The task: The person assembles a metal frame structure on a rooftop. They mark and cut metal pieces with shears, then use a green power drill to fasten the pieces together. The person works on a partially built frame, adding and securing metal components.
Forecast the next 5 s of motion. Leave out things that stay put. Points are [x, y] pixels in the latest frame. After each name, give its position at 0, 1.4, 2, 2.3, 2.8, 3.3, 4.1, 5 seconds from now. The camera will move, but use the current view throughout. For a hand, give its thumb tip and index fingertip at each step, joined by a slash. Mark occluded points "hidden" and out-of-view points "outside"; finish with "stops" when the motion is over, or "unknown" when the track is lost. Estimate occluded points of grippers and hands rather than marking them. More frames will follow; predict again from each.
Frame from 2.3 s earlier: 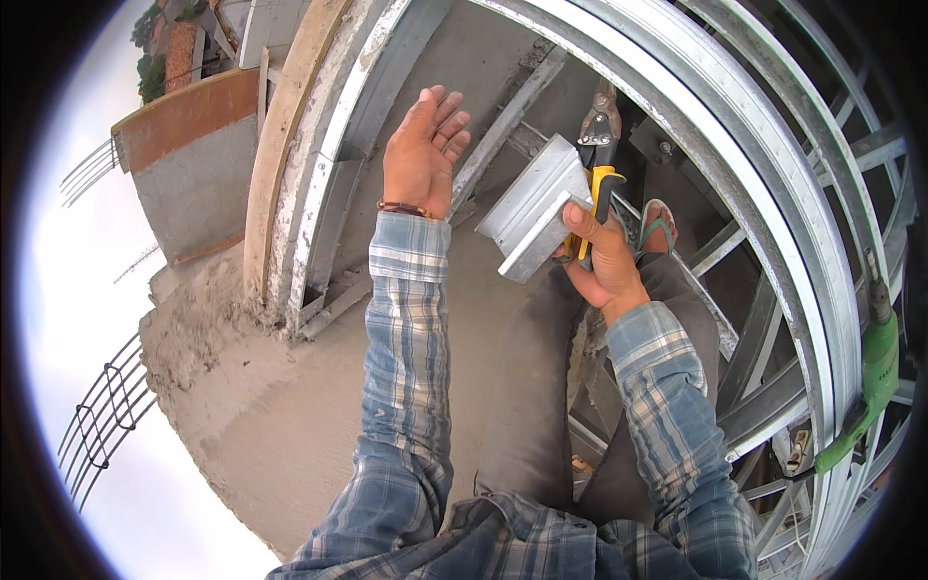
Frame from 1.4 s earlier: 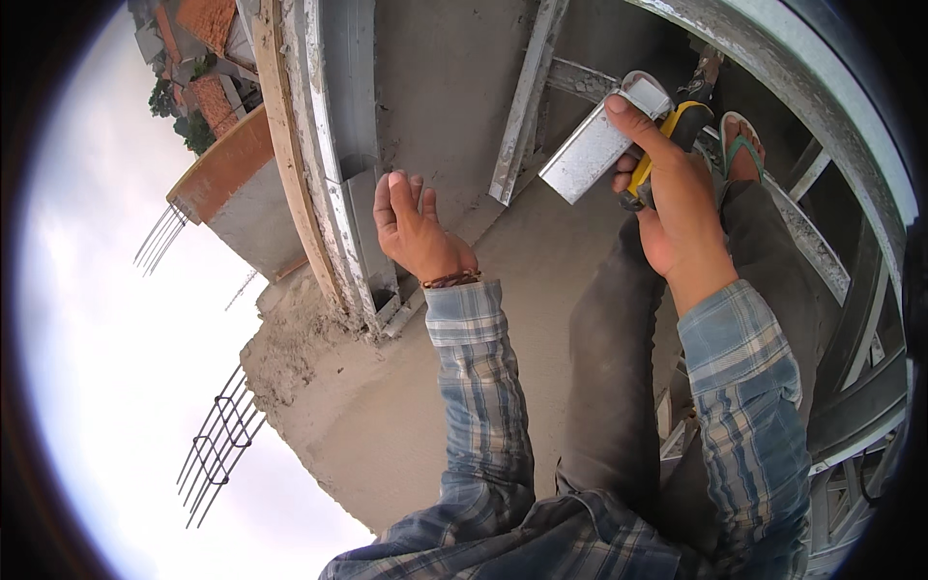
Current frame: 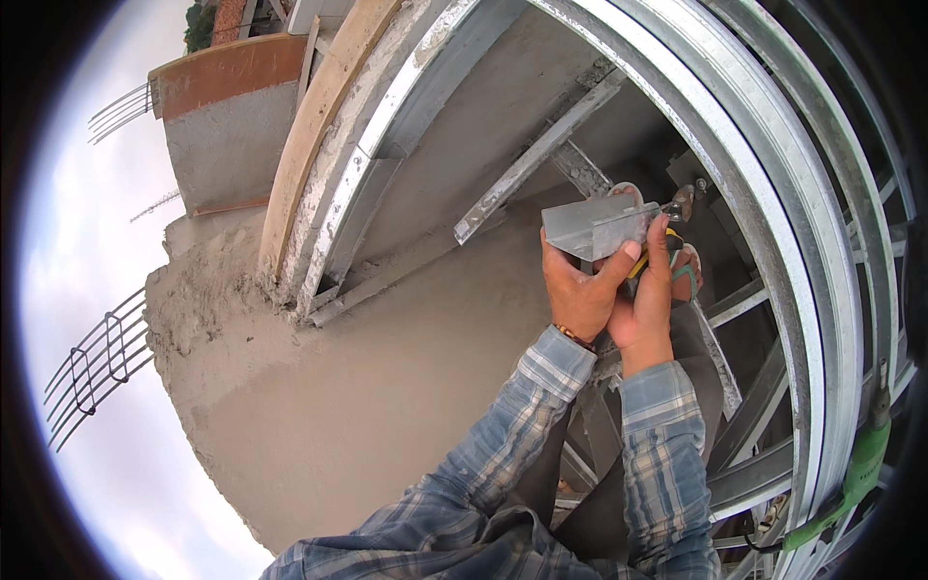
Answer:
short silver metal channel piece: [594, 228] [455, 49] [459, 50] [435, 76] [466, 85] [454, 112] hidden [561, 98]
yellow and black metal shears: [660, 226] [652, 243] [587, 226] [596, 225] stops
left hand: [626, 241]/[582, 205] [459, 86]/[408, 49] [453, 71]/[430, 59] [432, 101]/[378, 120] [453, 103]/[450, 113] [432, 122]/[427, 127] [496, 69]/[492, 61] [531, 108]/[500, 83]
right hand: [664, 222]/[628, 208] [630, 229]/[628, 229] [550, 277]/[571, 255] [556, 269]/[576, 248] stops

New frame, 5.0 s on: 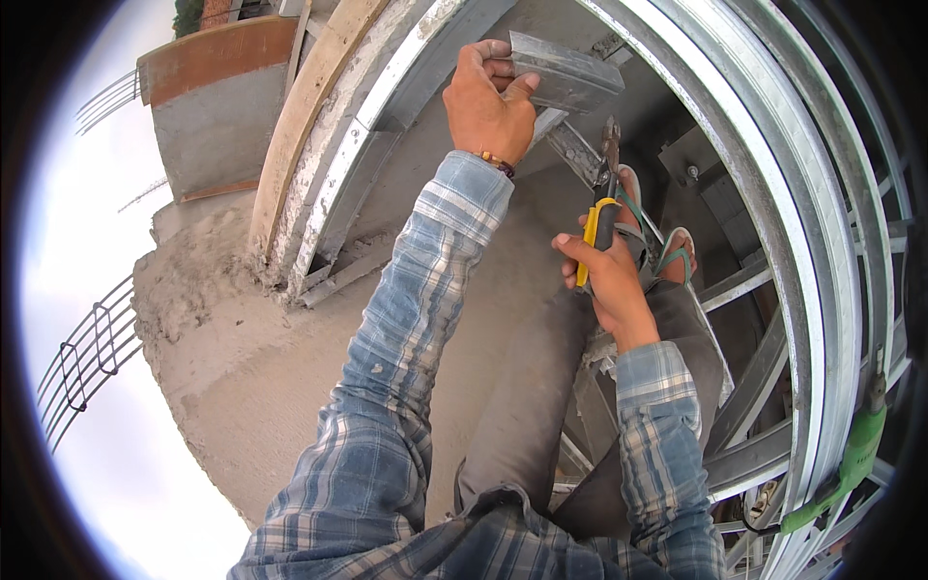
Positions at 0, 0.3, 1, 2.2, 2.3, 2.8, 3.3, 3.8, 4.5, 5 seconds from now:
short silver metal channel piece: [566, 74] [465, 60] [437, 36] hidden hidden [427, 45] [463, 4] [462, 79] [422, 31] [430, 24]
yellow and black metal shears: [603, 200] [598, 201] [604, 202] [606, 204] [605, 202] [508, 223] [440, 282] [459, 265] [473, 276] [476, 269]
left hand: [535, 82]/[504, 56] [451, 94]/[441, 98] [424, 78]/[415, 101] [425, 34]/[407, 4] [423, 34]/[405, 7] [421, 27]/outside [451, 40]/[417, 11] [457, 74]/[414, 51] [407, 61]/[391, 69] [419, 47]/[356, 20]
right hand: [561, 239]/[576, 223] [558, 241]/[574, 226] [561, 239]/[578, 225] [564, 232]/[575, 223] [564, 232]/[575, 222] [497, 296]/[502, 262] [450, 353]/[459, 306] [471, 333]/[486, 294] [477, 335]/[497, 285] [483, 323]/[498, 292]

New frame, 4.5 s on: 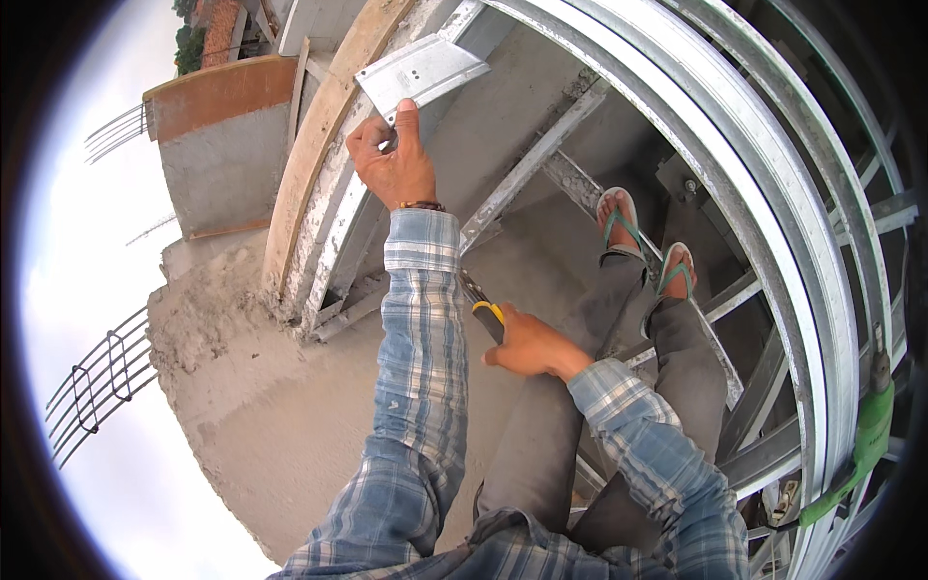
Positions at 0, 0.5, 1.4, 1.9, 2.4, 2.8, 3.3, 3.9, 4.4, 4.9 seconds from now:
short silver metal channel piece: [420, 75] [427, 69] [439, 70] [420, 99] [408, 120] [416, 105] [421, 100] stops
yellow and black metal shears: [481, 304] [484, 298] [494, 286] [497, 281] [496, 278] [497, 279] [498, 280] [499, 281] [505, 281] [608, 297]
left hand: [409, 105]/[395, 113] [419, 91]/[361, 69] [443, 91]/[412, 56] [424, 122]/[395, 87] [407, 147]/[379, 115] [421, 126]/[390, 96] [425, 119]/[392, 91] [428, 116]/[393, 90] [428, 117]/[395, 91] [427, 121]/[399, 97]
right hand: [487, 360]/[505, 313] [492, 348]/[506, 319] [495, 343]/[517, 307] [497, 339]/[519, 300] [498, 335]/[519, 305] [496, 335]/[520, 299] [499, 334]/[522, 300] [500, 338]/[525, 299] [505, 337]/[526, 306] [595, 384]/[621, 316]

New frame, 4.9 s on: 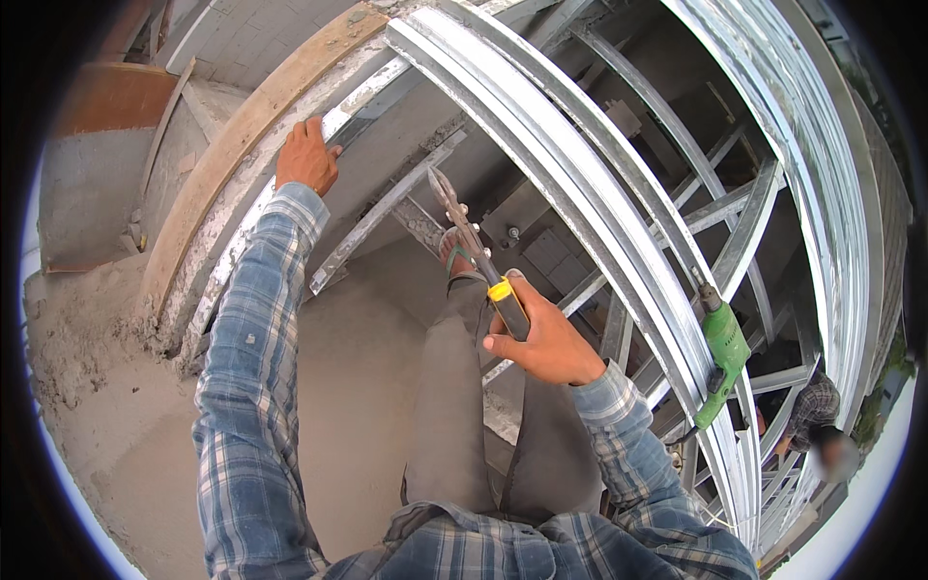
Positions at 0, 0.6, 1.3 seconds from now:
yellow and black metal shears: [492, 277] [337, 115] [236, 200]
left hand: [335, 147]/[317, 122] [362, 147]/[347, 147] [378, 131]/[364, 117]
right hand: [493, 341]/[500, 293] [379, 147]/[365, 100] [274, 192]/[228, 176]

